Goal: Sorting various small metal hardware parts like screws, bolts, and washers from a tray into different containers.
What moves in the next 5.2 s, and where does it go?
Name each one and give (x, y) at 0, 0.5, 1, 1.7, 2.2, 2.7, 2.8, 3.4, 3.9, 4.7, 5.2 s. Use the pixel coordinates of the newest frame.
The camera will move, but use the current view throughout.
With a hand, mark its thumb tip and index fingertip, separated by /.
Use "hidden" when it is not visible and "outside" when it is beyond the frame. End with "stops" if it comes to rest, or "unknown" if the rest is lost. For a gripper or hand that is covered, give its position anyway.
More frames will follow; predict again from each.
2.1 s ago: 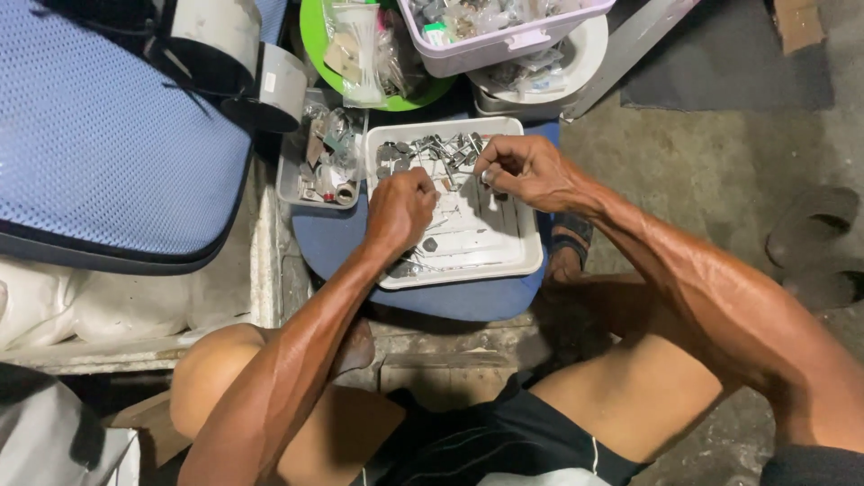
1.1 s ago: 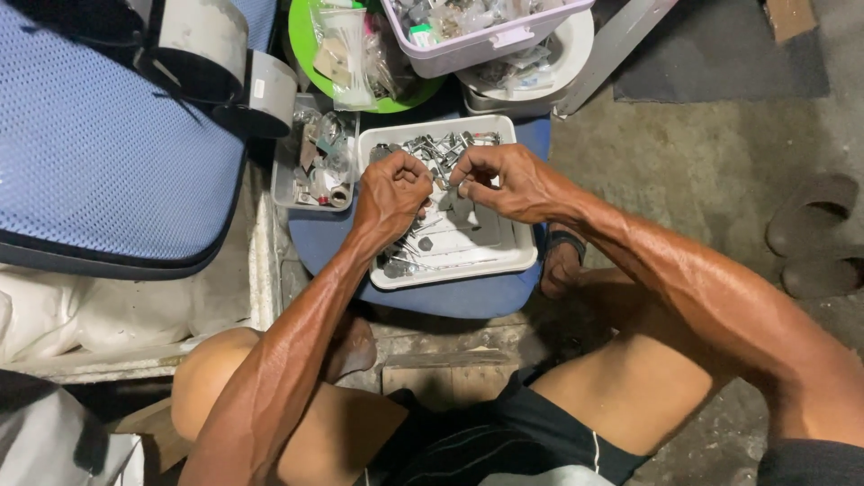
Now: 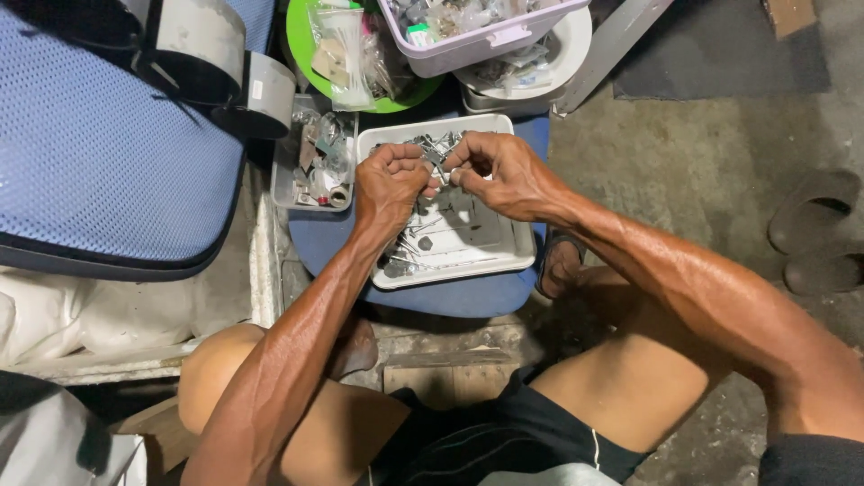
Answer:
left hand: (430, 168)/(422, 155) (441, 177)/(442, 166) (407, 179)/(417, 167) (404, 193)/(405, 190) (399, 185)/(399, 175) (403, 170)/(404, 164) (398, 175)/(402, 162) (389, 172)/(391, 164) (411, 182)/(416, 174) (396, 178)/(398, 173) (405, 172)/(403, 167)
right hand: (458, 174)/(450, 170) (457, 173)/(451, 166) (482, 154)/(477, 137) (425, 177)/(431, 179) (471, 146)/(469, 144) (487, 165)/(490, 158) (465, 171)/(461, 167) (411, 160)/(414, 162) (459, 142)/(460, 150) (417, 162)/(421, 152) (442, 139)/(442, 138)

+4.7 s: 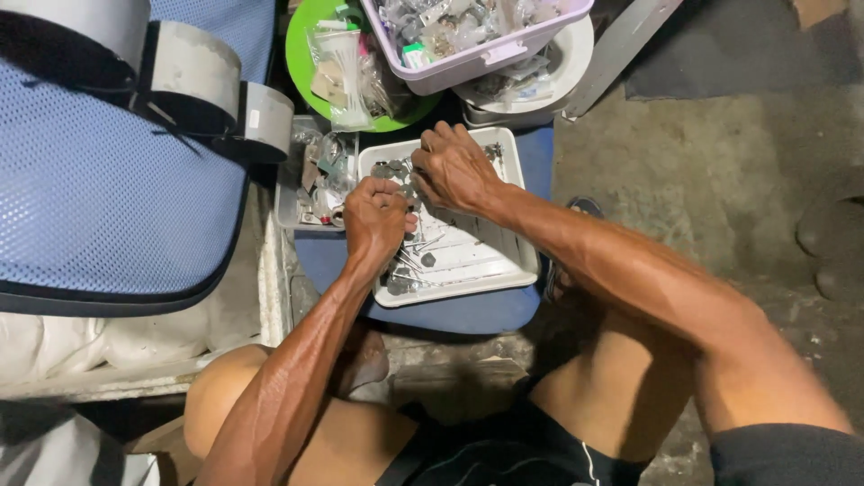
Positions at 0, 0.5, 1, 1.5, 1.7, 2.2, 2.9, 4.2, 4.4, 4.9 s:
silver round-headed roofing nail: hidden (439, 145) (444, 166) (437, 174) (430, 179) hidden hidden hidden hidden hidden
left hand: (398, 197)/(400, 192) (407, 192)/(404, 186) (424, 190)/(424, 182) (421, 185)/(423, 178) (420, 181)/(425, 177) (405, 244)/(408, 251) (416, 193)/(420, 184) (425, 184)/(429, 178) (427, 185)/(432, 179) (430, 181)/(435, 174)
right hand: (420, 179)/(424, 168) (443, 157)/(443, 156) (444, 176)/(440, 171) (436, 178)/(426, 175) (440, 181)/(418, 164) (489, 162)/(477, 148) (464, 188)/(461, 177) (466, 190)/(457, 182) (469, 190)/(457, 179) (458, 195)/(453, 183)

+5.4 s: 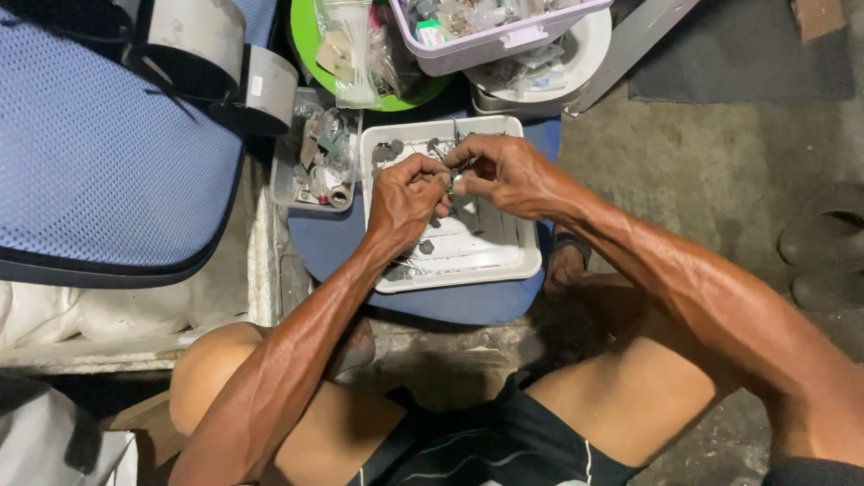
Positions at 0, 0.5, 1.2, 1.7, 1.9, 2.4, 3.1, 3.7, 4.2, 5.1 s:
silver round-headed roofing nail: hidden hidden (461, 179) (481, 179) (482, 178) (461, 188) (441, 182) hidden hidden hidden
left hand: (445, 180)/(450, 175) (418, 202)/(426, 201) (426, 256)/(424, 245) (424, 252)/(419, 248) (436, 224)/(438, 225) (433, 201)/(438, 195) (431, 185)/(435, 180) (391, 224)/(398, 223) (393, 234)/(391, 236) (435, 203)/(437, 196)
right hand: (458, 187)/(447, 169) (471, 178)/(467, 173) (468, 189)/(470, 184) (489, 184)/(487, 176) (488, 185)/(483, 177) (463, 191)/(460, 189) (448, 185)/(426, 168) (448, 209)/(435, 204) (446, 228)/(447, 220) (467, 200)/(462, 196)

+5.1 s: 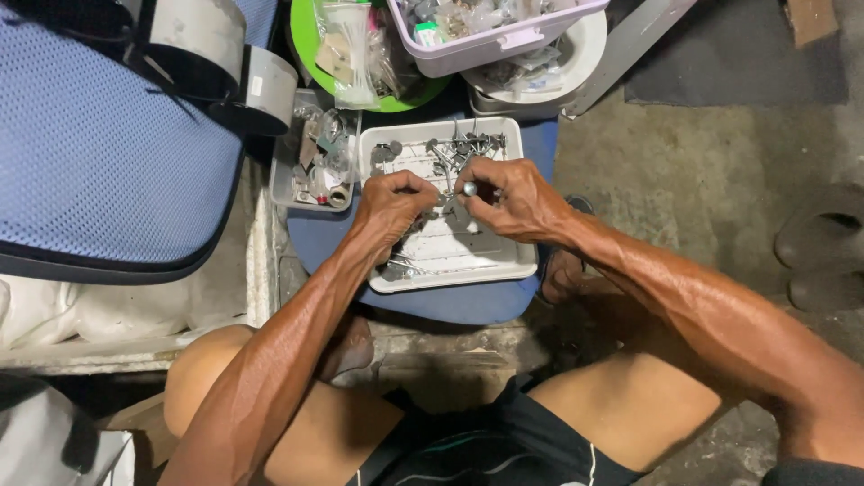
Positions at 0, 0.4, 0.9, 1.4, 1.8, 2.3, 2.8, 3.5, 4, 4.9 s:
silver round-headed roofing nail: (470, 189) (462, 195) (451, 181) hidden hidden hidden hidden hidden hidden hidden
silver round-headed roofing nail: hidden hidden hidden hidden hidden (455, 201) (450, 198) (442, 194) (446, 197) (446, 186)
left hand: (434, 200)/(435, 192) (437, 206)/(438, 198) (435, 188)/(443, 177) (407, 206)/(417, 204) (410, 200)/(412, 202) (412, 207)/(416, 206) (407, 188)/(412, 185) (406, 189)/(409, 186) (417, 185)/(424, 182) (425, 187)/(429, 181)
right hand: (465, 196)/(460, 192) (463, 200)/(454, 199) (452, 184)/(441, 169) (436, 235)/(418, 214) (436, 231)/(436, 221) (463, 202)/(457, 201) (442, 217)/(444, 214) (448, 199)/(438, 189) (451, 201)/(443, 191) (446, 191)/(437, 186)

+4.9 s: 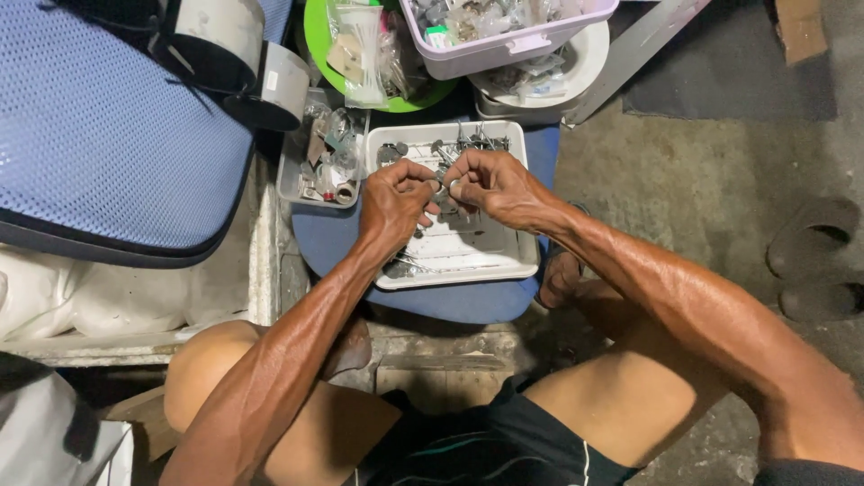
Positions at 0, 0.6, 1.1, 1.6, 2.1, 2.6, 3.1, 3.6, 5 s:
thin silver nail: hidden hidden (435, 188) (458, 189) (458, 194) (442, 192) (440, 194) (447, 193) hidden
bunch of metal nails and washers: (473, 143) (473, 143) (473, 143) (473, 143) (473, 143) (473, 143) (473, 143) (473, 143) (459, 157)
left hand: (433, 187)/(436, 181) (410, 238)/(410, 235) (425, 186)/(424, 184) (385, 229)/(389, 233) (415, 219)/(411, 220) (419, 191)/(421, 184) (422, 197)/(426, 191) (434, 199)/(446, 190) (410, 208)/(407, 218)
right hand: (454, 191)/(445, 186) (475, 164)/(479, 128) (443, 197)/(433, 174) (458, 185)/(454, 177) (460, 192)/(452, 186) (459, 200)/(449, 192) (455, 204)/(449, 190) (457, 197)/(460, 189) (467, 184)/(458, 140)

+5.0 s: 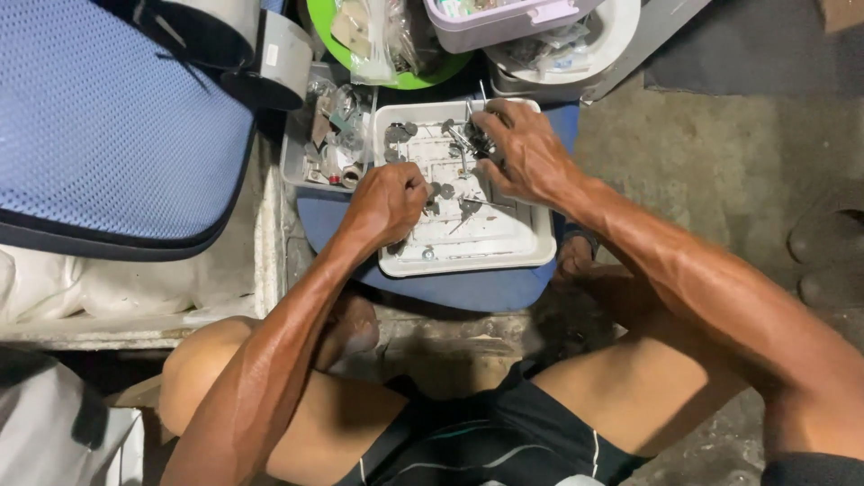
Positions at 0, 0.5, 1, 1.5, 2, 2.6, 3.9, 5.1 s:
bunch of metal nails and washers: (477, 139) (457, 222) (479, 227) stops
left hand: (424, 193)/(420, 203) (414, 231)/(411, 230) (445, 181)/(462, 144) (437, 231)/(440, 225) (464, 174)/(460, 147) (465, 189)/(478, 188) (413, 173)/(405, 180) (445, 146)/(451, 144)
right hand: (484, 167)/(475, 120) (475, 246)/(461, 233) (511, 169)/(504, 131) (534, 151)/(513, 124) (490, 162)/(488, 155) (491, 178)/(491, 165) (530, 162)/(529, 147) (520, 141)/(515, 131)

